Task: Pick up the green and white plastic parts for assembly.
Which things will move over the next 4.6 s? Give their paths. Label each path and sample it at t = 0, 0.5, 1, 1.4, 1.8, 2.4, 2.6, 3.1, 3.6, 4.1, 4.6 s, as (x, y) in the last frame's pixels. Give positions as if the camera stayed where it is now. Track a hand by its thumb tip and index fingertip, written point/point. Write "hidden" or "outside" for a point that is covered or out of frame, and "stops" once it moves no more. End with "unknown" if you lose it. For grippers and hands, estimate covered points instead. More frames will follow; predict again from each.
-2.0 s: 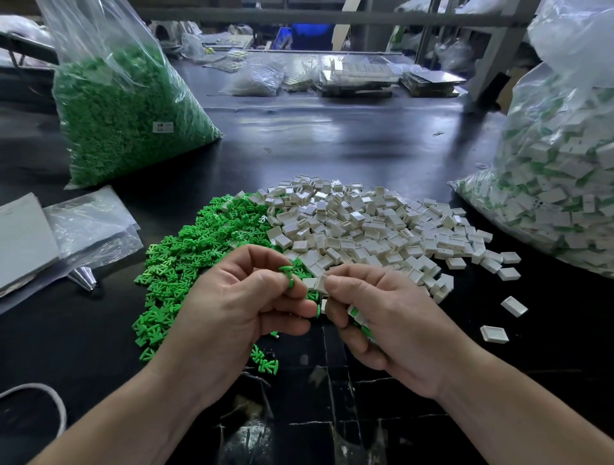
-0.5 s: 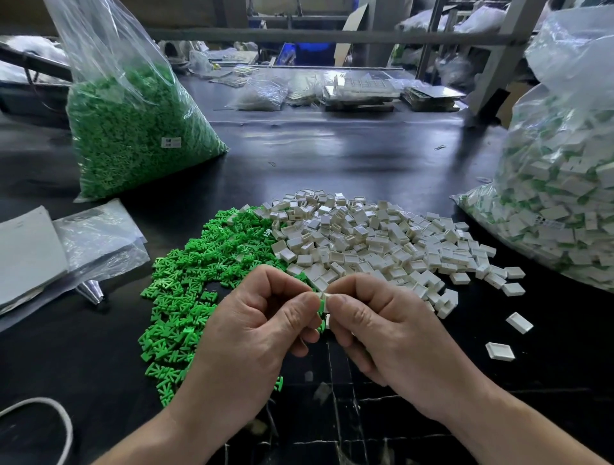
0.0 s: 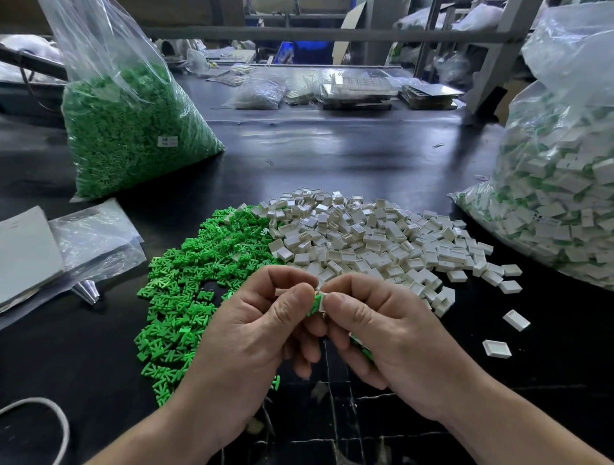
green plastic clip: (315, 304) (311, 325) (316, 316) (320, 310) (323, 303) (312, 324) (311, 315) hidden hidden hidden hidden
white plastic housing: (321, 302) (315, 324) (322, 317) (327, 311) (333, 306) (318, 326) (318, 315) hidden hidden hidden hidden
handful of green-and-white plastic parts: (361, 345) (362, 363) (360, 355) (362, 353) (369, 342) (356, 356) (355, 346) (378, 326) (401, 306) hidden hidden
white plastic housing: hidden hidden hidden hidden hidden hidden hidden hidden (334, 320) (331, 320) (333, 295)
left hand: (311, 295)/(322, 293) (320, 297)/(324, 314) (323, 310)/(325, 306) (320, 298)/(332, 302) (322, 318)/(329, 300) (308, 327)/(314, 318) (307, 312)/(311, 307) (321, 328)/(314, 323) (310, 316)/(295, 277) (294, 333)/(290, 330) (313, 309)/(320, 283)
right hand: (327, 298)/(316, 320) (315, 318)/(314, 349) (320, 303)/(315, 328) (321, 300)/(324, 336) (331, 298)/(336, 324) (313, 315)/(318, 341) (314, 308)/(322, 334) (315, 308)/(316, 328) (374, 255)/(374, 276) (321, 318)/(327, 308) (328, 299)/(321, 304)

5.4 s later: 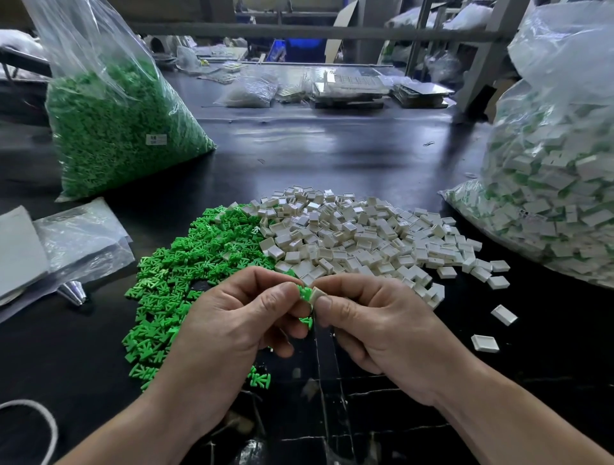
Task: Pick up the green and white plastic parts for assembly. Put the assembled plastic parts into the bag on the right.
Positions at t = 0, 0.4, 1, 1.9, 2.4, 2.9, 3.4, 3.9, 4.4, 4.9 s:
handful of green-and-white plastic parts: hidden hidden hidden hidden hidden hidden (322, 355) (358, 341) (461, 189) hidden
green plastic clip: (305, 293) (307, 299) (304, 294) hidden hidden hidden (281, 307) (314, 301) hidden hidden
white plastic housing: (318, 296) (313, 300) hidden hidden hidden hidden (287, 309) (325, 303) hidden hidden
left hand: (300, 296)/(301, 293) (298, 299)/(307, 305) (302, 293)/(301, 311) (306, 294)/(304, 307) (264, 268)/(336, 318) (258, 260)/(324, 324) (279, 266)/(307, 273) (315, 309)/(313, 294) (320, 302)/(316, 278) (320, 332)/(321, 307)
right hand: (317, 302)/(297, 301) (317, 300)/(309, 311) (308, 296)/(303, 318) (308, 292)/(304, 317) (257, 347)/(250, 369) (253, 343)/(243, 368) (286, 301)/(286, 332) (320, 296)/(323, 316) (439, 135)/(430, 163) outside/(596, 20)

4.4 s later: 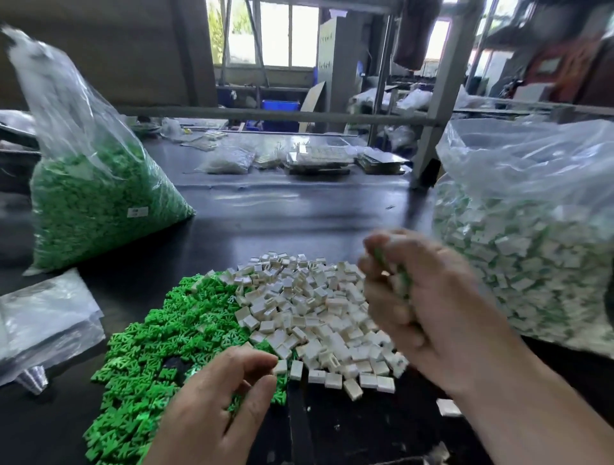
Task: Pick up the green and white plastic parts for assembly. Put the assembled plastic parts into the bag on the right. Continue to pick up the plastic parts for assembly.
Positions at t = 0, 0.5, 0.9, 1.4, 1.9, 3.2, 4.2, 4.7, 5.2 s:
white plastic housing: hidden hidden hidden hidden (309, 362) hidden (294, 368) (290, 362) (283, 363)
left hand: (289, 381)/(286, 357) (292, 409)/(292, 383) (282, 401)/(268, 364) (278, 417)/(257, 377) (261, 390)/(264, 366) (262, 368)/(263, 359) (267, 374)/(271, 368) (267, 370)/(268, 367) (261, 365)/(267, 367)
right hand: (378, 235)/(373, 257) (498, 127)/(490, 137) (450, 182)/(438, 185) (288, 386)/(289, 350) (303, 365)/(294, 351) (283, 374)/(274, 357) (281, 380)/(274, 374) (286, 370)/(279, 373) (285, 366)/(278, 374)

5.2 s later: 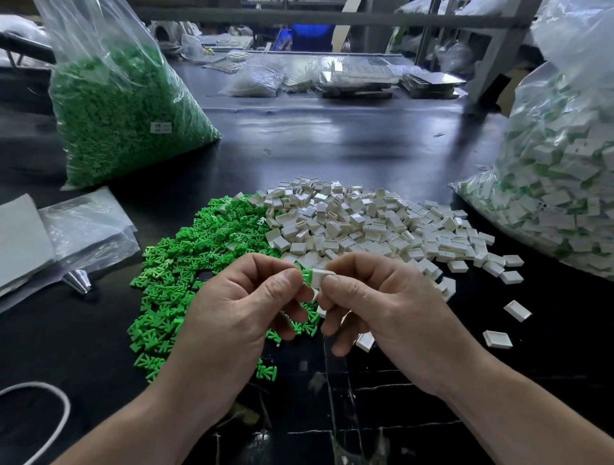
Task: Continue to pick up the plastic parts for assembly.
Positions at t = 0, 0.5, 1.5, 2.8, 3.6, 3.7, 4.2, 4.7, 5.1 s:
green plastic clip: (306, 276) (308, 281) (311, 290) hidden (391, 264) hidden hidden hidden hidden
white plastic housing: (321, 279) (325, 276) (321, 292) hidden (401, 265) hidden hidden hidden hidden
white plastic housing: hidden hidden hidden hidden (370, 340) (370, 340) (359, 317) (349, 303) (337, 287)
left hand: (297, 278)/(304, 281) (302, 287)/(318, 274) (316, 288)/(336, 276) (317, 299)/(326, 285) (294, 291)/(280, 288) (301, 309)/(287, 304) (319, 326)/(300, 320) (292, 278)/(297, 287) (305, 286)/(309, 276)
right hand: (323, 282)/(316, 290) (325, 279)/(323, 295) (323, 294)/(316, 313) (312, 292)/(310, 312) (400, 263)/(386, 234) (358, 291)/(362, 280) (345, 311)/(353, 308) (337, 280)/(340, 283) (333, 282)/(328, 275)

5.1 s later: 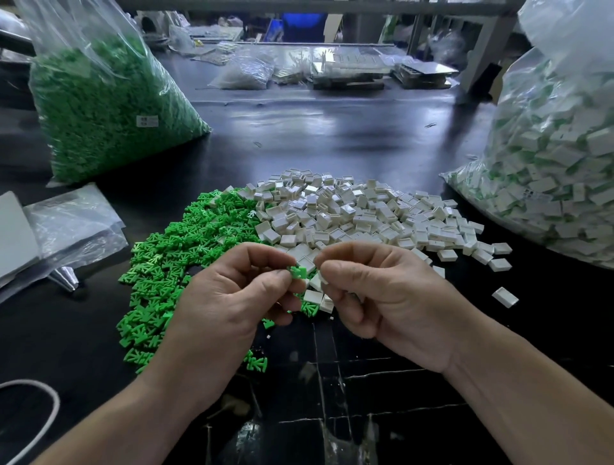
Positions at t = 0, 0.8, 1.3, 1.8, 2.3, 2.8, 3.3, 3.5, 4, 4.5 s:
green plastic clip: (298, 272) (297, 270) (302, 276) hidden hidden hidden (370, 267) (372, 270) (375, 277) (377, 282)
white plastic housing: (321, 276) (313, 272) (313, 276) (304, 290) (323, 280) (343, 269) (364, 258) (364, 262) (365, 270) (365, 277)
white plastic housing: hidden hidden hidden hidden hidden hidden hidden (341, 286) (337, 276) (352, 264)
left hand: (292, 277)/(296, 267) (286, 277)/(294, 272) (300, 278)/(300, 280) (307, 280)/(321, 278) (304, 286)/(315, 274) (297, 283)/(313, 275) (271, 264)/(282, 260) (300, 306)/(288, 282) (288, 297)/(280, 302) (270, 269)/(282, 275)
right hand: (319, 272)/(314, 265) (314, 274)/(306, 267) (313, 279)/(304, 270) (311, 293)/(304, 308) (305, 289)/(292, 302) (302, 286)/(293, 304) (376, 238)/(359, 242) (337, 257)/(346, 265) (328, 279)/(332, 277) (343, 258)/(353, 258)

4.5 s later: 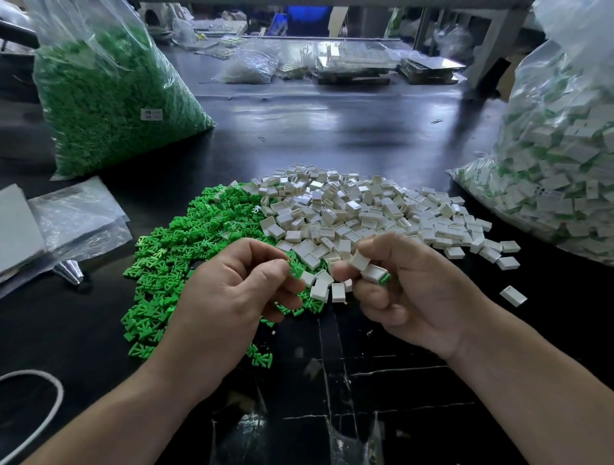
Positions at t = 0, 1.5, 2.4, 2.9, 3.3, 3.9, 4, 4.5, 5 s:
green plastic clip: hidden (309, 273) (303, 285) (304, 282) (305, 276) (306, 269) (333, 263) hidden hidden
white plastic housing: (360, 261) (313, 274) (312, 286) (310, 282) (311, 277) (313, 271) (343, 269) hidden hidden
left hand: (276, 264)/(289, 270) (305, 270)/(305, 271) (308, 270)/(335, 270) (307, 271)/(335, 263) (308, 272)/(330, 263) (300, 266)/(330, 256) (292, 262)/(317, 253) (315, 320)/(289, 289) (282, 289)/(276, 296)
right hand: (351, 254)/(360, 254) (317, 271)/(313, 284) (315, 284)/(307, 302) (314, 273)/(297, 285) (311, 275)/(295, 287) (311, 270)/(304, 299) (337, 271)/(341, 282) (325, 300)/(326, 267) (334, 277)/(337, 286)

